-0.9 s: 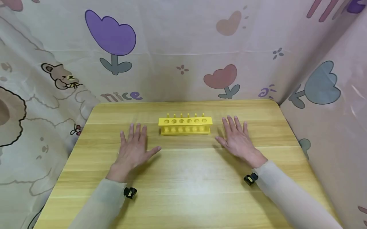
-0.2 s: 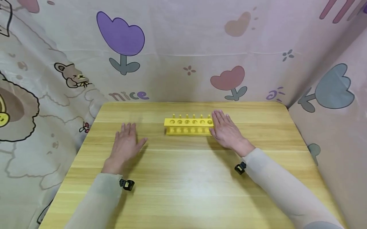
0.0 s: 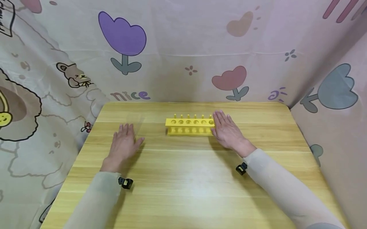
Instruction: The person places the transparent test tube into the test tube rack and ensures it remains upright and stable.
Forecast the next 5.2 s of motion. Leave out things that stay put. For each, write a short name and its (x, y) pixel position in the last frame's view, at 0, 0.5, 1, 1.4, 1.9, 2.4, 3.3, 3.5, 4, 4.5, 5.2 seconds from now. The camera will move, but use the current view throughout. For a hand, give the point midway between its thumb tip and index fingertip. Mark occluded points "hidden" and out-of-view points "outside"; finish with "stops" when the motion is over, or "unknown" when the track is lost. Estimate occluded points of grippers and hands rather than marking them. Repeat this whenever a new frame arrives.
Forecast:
transparent test tube: (138, 127) (138, 127) (138, 127) (138, 126) (132, 111) (140, 110) (165, 98) (169, 100) (171, 106) (172, 112) (173, 116)
left hand: (132, 131) (128, 134) (127, 137) (128, 137) (132, 118) (138, 117) (163, 105) (166, 106) (168, 111) (168, 117) (169, 121)

